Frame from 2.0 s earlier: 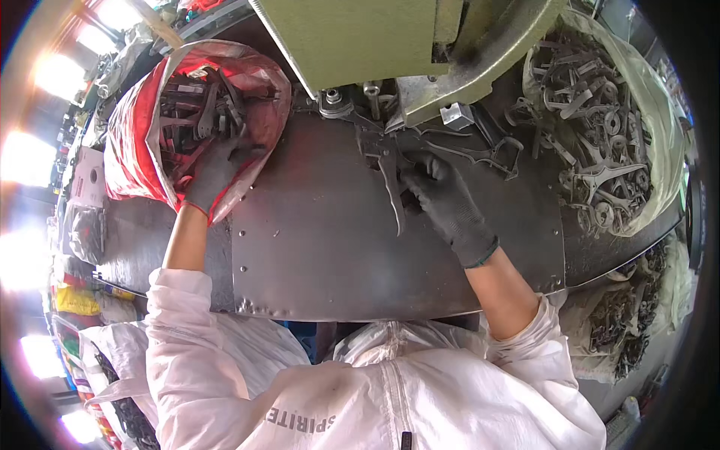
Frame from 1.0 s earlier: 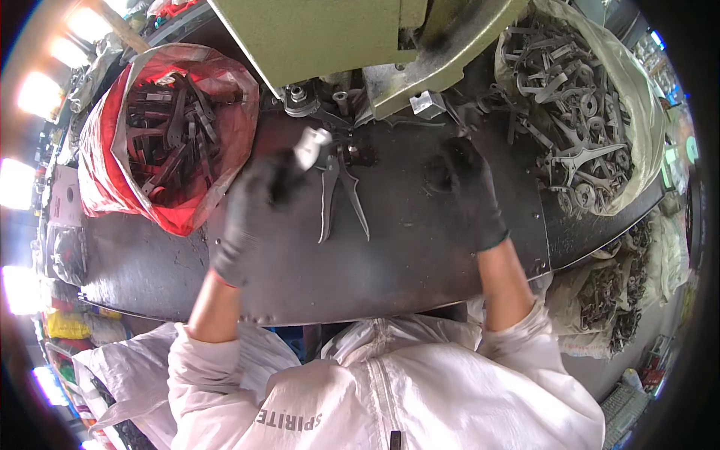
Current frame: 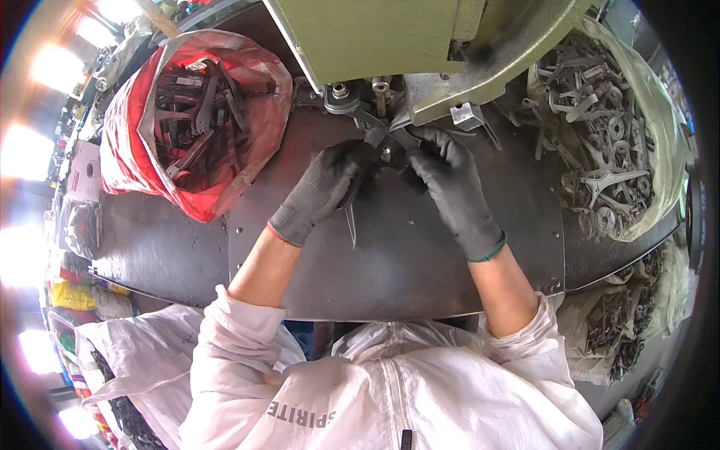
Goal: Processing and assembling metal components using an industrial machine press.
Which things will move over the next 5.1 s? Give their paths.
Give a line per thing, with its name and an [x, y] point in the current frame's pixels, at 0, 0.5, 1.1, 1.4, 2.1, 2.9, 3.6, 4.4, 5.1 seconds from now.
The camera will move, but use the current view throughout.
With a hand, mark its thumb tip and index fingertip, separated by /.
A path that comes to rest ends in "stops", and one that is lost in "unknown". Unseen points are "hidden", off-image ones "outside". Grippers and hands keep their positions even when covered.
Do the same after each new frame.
dark metal plier handle: [362, 165] [368, 177] [377, 179] [387, 184] [351, 185] [351, 185] [351, 185] hidden hidden
metal plier jaw frame: [402, 138] [398, 148] [394, 153] [399, 158] [298, 168] [298, 168] [298, 168] hidden hidden
dark metal plier handle: hidden hidden [219, 105] [292, 154] [342, 175] [372, 163] [371, 170] [379, 210] hidden
metal plier jaw frame: hidden [442, 130] [442, 130] [442, 130] [439, 126] [393, 145] [389, 143] hidden hidden
dark metal plier handle: hidden hidden hidden hidden hidden hidden [214, 104] [358, 172] [368, 165]
left hand: [362, 155]/[371, 148] [331, 173]/[342, 148] [241, 140]/[244, 129] [302, 160]/[302, 144] [349, 185]/[345, 169] [369, 165]/[374, 160] [229, 139]/[229, 129] [353, 187]/[359, 169] [365, 171]/[369, 156]
right hand: [413, 156]/[405, 141] [409, 166]/[403, 151] [408, 169]/[401, 156] [409, 174]/[404, 161] [440, 132]/[437, 119] [406, 159]/[399, 150] [405, 161]/[399, 153] [457, 119]/[452, 111] [398, 151]/[392, 140]

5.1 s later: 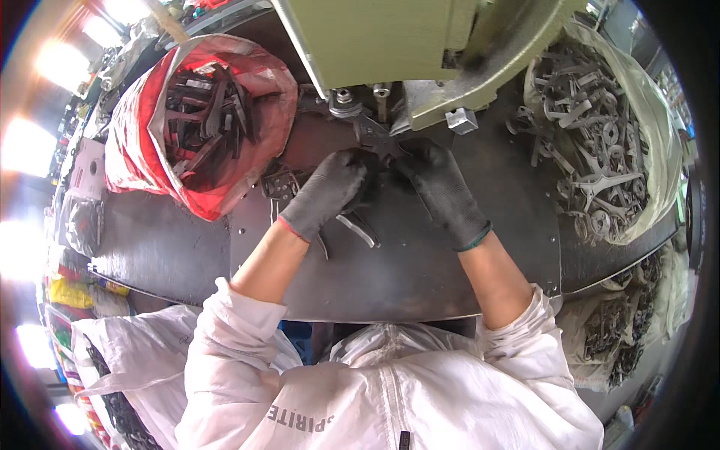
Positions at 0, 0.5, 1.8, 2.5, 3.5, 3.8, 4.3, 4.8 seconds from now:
dark metal plier handle: hidden [217, 108] [347, 188] [372, 179] [374, 189] [352, 226] stops
dark metal plier handle: hidden hidden hidden hidden [277, 159] [367, 182] [353, 175] [365, 170]
left hand: [368, 176]/[373, 162] [212, 134]/[210, 130] [354, 183]/[353, 189] [337, 150]/[333, 142] [270, 166]/[277, 142] [358, 204]/[372, 181] [360, 166]/[365, 171] [368, 163]/[375, 159]
right hand: [400, 157]/[395, 147] [401, 162]/[397, 161] [465, 119]/[472, 93] [408, 172]/[403, 158] [405, 182]/[399, 169] [442, 168]/[453, 137] [473, 126]/[476, 111] [404, 162]/[398, 150]

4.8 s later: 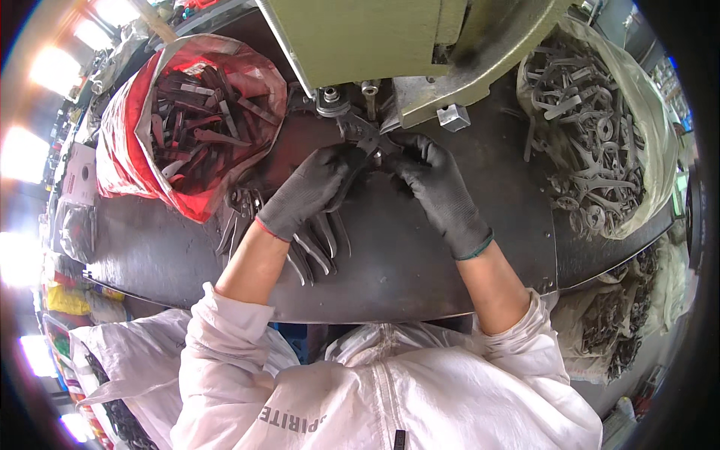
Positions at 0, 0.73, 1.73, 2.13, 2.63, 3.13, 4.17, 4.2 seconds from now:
dark metal plier handle: hidden hidden [355, 185] [321, 190] [345, 175] [354, 169] [355, 178] [357, 181]
metal plier jaw frame: hidden hidden hidden [565, 164] [426, 159] [412, 140] [373, 146] [376, 148]
left hand: [356, 162]/[363, 157] [236, 154]/[234, 152] [366, 192]/[372, 190] [333, 175]/[339, 183] [342, 179]/[346, 158] [354, 167]/[356, 145] [220, 136]/[214, 129] [222, 134]/[218, 126]
right hand: [392, 161]/[386, 148] [394, 166]/[391, 154] [426, 188]/[417, 161] [579, 171]/[578, 159] [415, 147]/[410, 136] [414, 150]/[407, 141] [391, 163]/[387, 152] [392, 166]/[387, 155]

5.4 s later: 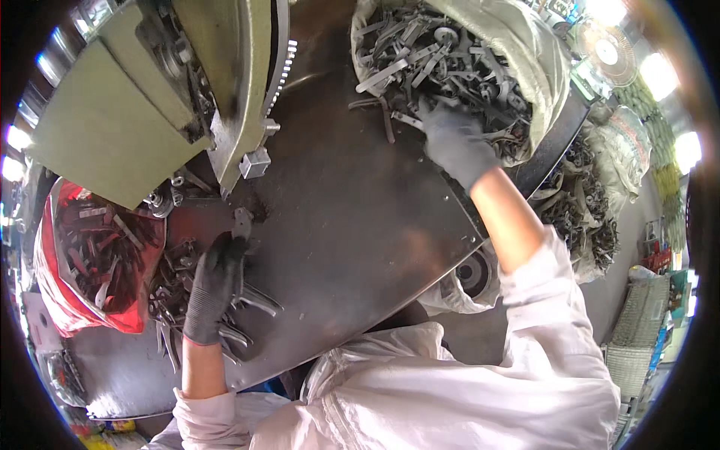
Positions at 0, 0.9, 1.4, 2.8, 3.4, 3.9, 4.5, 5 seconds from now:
dark metal plier handle: [238, 245] [225, 236] [230, 237] [235, 235] [238, 245] hidden hidden hidden
metal plier jaw frame: [414, 121] [260, 183] [243, 200] [245, 199] [251, 211] hidden hidden hidden
dark metal plier handle: hidden hidden hidden hidden [203, 246] [218, 249] [240, 229] [239, 239]
left hand: [236, 254]/[240, 241] [219, 229]/[228, 219] [219, 228]/[233, 220] [149, 222]/[147, 210] [217, 264]/[205, 259] [224, 252]/[217, 247] [236, 232]/[241, 224] [153, 204]/[146, 200]
right hand: [437, 131]/[428, 103] [265, 196]/[255, 178] [249, 218]/[239, 201] [258, 211]/[252, 197] [262, 229]/[257, 220] [276, 158]/[269, 148] [254, 214]/[247, 200] [262, 214]/[255, 203]

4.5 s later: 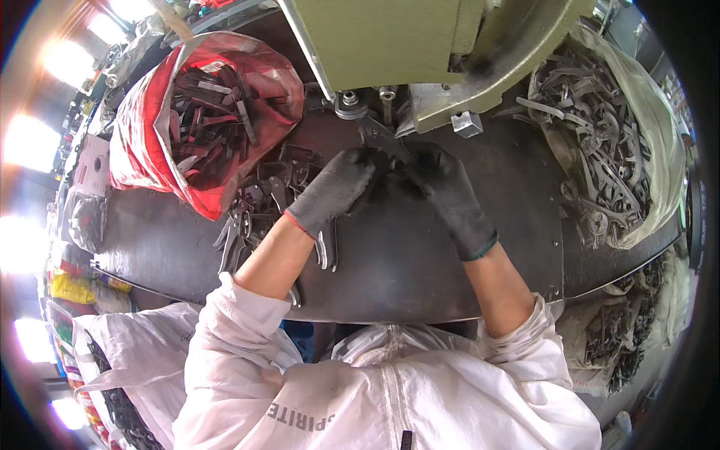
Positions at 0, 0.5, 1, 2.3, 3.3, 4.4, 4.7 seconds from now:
dark metal plier handle: [377, 172] [374, 180] [384, 192] hidden hidden hidden hidden
metal plier jaw frame: [394, 147] [401, 152] [396, 162] hidden hidden hidden hidden
dark metal plier handle: hidden hidden [271, 116] [356, 182] [368, 173] [372, 176] [368, 180]
left hand: [373, 173]/[378, 168] [285, 108]/[278, 101] [269, 123]/[272, 112] [361, 201]/[361, 182] [368, 164]/[369, 156] [375, 162]/[381, 161] [365, 169]/[375, 173]
right hand: [407, 166]/[402, 149] [411, 170]/[406, 156] [409, 183]/[405, 166] [464, 132]/[480, 127] [414, 158]/[408, 143] [413, 158]/[409, 144] [404, 158]/[398, 151]

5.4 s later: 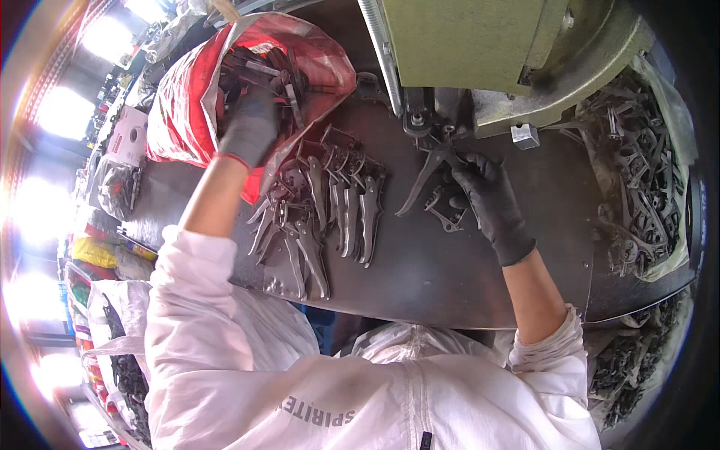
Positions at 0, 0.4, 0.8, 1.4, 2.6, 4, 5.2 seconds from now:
dark metal plier handle: [421, 180] [415, 181] [439, 195] [366, 230] hidden hidden hidden
metal plier jaw frame: [447, 208] [447, 208] [447, 208] [447, 208] [438, 151] hidden hidden
dark metal plier handle: hidden hidden [260, 95] [348, 164] [419, 180] hidden hidden
dark metal plier handle: hidden hidden hidden hidden hidden [430, 184] [413, 173]
left hand: [270, 109]/[268, 99] [238, 121]/[237, 98] [267, 100]/[270, 95] [357, 189]/[370, 183] [418, 176]/[424, 170] [423, 187]/[424, 172] [414, 165]/[422, 152]
right hand: [457, 165]/[451, 163] [456, 162]/[450, 156] [455, 177]/[447, 178] [447, 188]/[444, 156] [451, 167]/[447, 155] [452, 173]/[444, 170] [456, 163]/[450, 148]

